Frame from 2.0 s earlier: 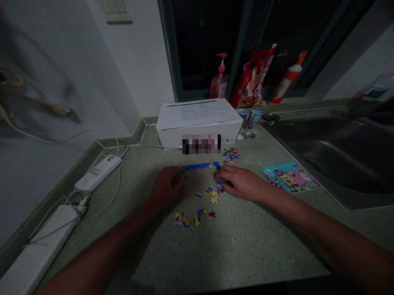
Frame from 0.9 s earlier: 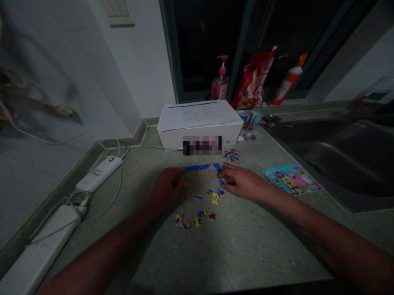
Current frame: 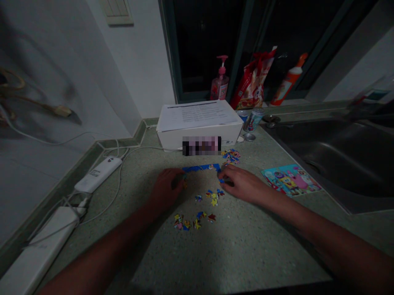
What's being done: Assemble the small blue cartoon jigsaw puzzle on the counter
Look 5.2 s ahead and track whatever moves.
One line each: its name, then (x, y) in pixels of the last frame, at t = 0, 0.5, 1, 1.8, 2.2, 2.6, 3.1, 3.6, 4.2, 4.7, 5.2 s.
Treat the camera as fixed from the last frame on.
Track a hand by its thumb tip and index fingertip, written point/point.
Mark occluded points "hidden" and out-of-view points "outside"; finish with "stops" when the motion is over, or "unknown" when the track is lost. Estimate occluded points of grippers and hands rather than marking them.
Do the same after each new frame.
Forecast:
blue puzzle piece: (222, 181) (222, 180) (223, 180) (221, 175) stops
right hand: (224, 183)/(220, 181) (225, 181)/(222, 180) (223, 183)/(222, 180) (224, 178)/(221, 175) (224, 177)/(222, 174) (223, 176)/(222, 174) (223, 176)/(222, 174) (223, 175)/(220, 173) (223, 176)/(220, 173) (222, 176)/(219, 173) (223, 175)/(223, 172)

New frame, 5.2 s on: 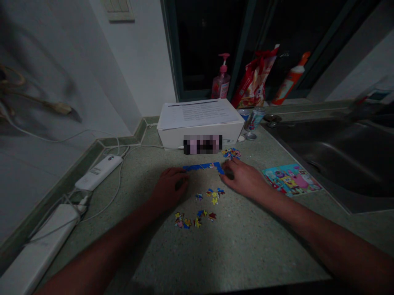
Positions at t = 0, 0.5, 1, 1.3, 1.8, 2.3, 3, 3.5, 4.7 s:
blue puzzle piece: (222, 172) (221, 171) (222, 172) (222, 172) (225, 187) (230, 197) stops
left hand: (185, 182)/(189, 179) (185, 182)/(189, 179) (185, 182)/(189, 178) (185, 181)/(189, 178) (185, 181)/(188, 176) (184, 181)/(187, 175) (176, 172)/(179, 173) (189, 187)/(192, 187) (203, 217)/(203, 212)
right hand: (223, 174)/(223, 171) (223, 174)/(223, 172) (223, 174)/(223, 171) (224, 175)/(224, 172) (229, 186)/(229, 188) (231, 191)/(230, 193) (223, 171)/(224, 173) (219, 179)/(217, 180) (209, 199)/(209, 201)

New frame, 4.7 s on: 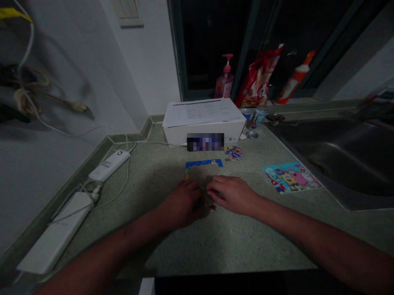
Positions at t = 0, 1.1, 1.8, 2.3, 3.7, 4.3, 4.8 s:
blue and yellow edge puzzle piece: hidden hidden (204, 193) (203, 191) (220, 164) (223, 169) (223, 172)
left hand: (204, 208)/(204, 205) (198, 197)/(200, 197) (201, 192)/(200, 192) (199, 189)/(197, 189) (190, 178)/(191, 177) stops
right hand: (210, 192)/(210, 194) (206, 200)/(206, 198) (209, 195)/(208, 195) (207, 195)/(204, 192) (224, 164)/(222, 161) (227, 170)/(223, 166) (227, 171)/(223, 168)

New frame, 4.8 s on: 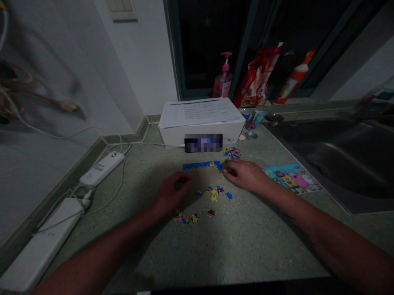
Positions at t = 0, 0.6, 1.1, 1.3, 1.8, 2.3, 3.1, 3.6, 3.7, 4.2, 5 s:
right hand: (226, 173)/(222, 169) (225, 173)/(221, 169) (225, 173)/(221, 171) (225, 173)/(221, 171) (225, 173)/(221, 173) (229, 165)/(226, 165) (234, 165)/(230, 167) (235, 182)/(232, 186) (237, 186)/(232, 190) (235, 195)/(232, 193) (224, 189)/(214, 186)

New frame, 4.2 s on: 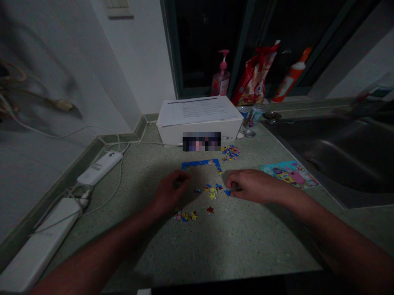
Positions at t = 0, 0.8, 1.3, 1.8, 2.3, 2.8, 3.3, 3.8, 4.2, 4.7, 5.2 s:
right hand: (234, 193)/(230, 191) (223, 187)/(213, 184) (227, 187)/(220, 181) (226, 187)/(226, 185) (232, 184)/(225, 183) (230, 185)/(226, 183) (230, 184)/(226, 184) (229, 184)/(226, 185) stops

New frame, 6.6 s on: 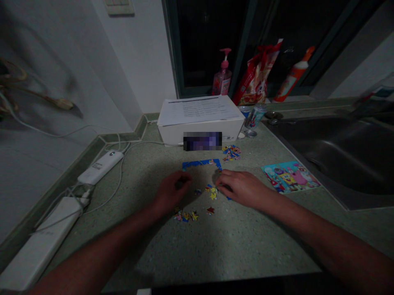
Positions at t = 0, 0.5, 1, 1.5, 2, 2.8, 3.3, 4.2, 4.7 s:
yellow, orange and blue puzzle piece: (186, 216) (186, 216) (186, 216) hidden hidden hidden (187, 208) stops
left hand: (189, 181)/(191, 181) (191, 188)/(195, 187) (184, 221)/(185, 217) (185, 217)/(184, 222) (184, 219)/(186, 219) (187, 217)/(184, 217) (189, 207)/(186, 212) (183, 176)/(182, 179) (181, 176)/(182, 178)
right hand: (220, 186)/(218, 188) (223, 182)/(221, 184) (226, 174)/(224, 177) (229, 170)/(226, 172) (229, 170)/(227, 171) (230, 170)/(227, 172) (229, 170)/(226, 173) (221, 181)/(219, 184) (216, 182)/(216, 185)

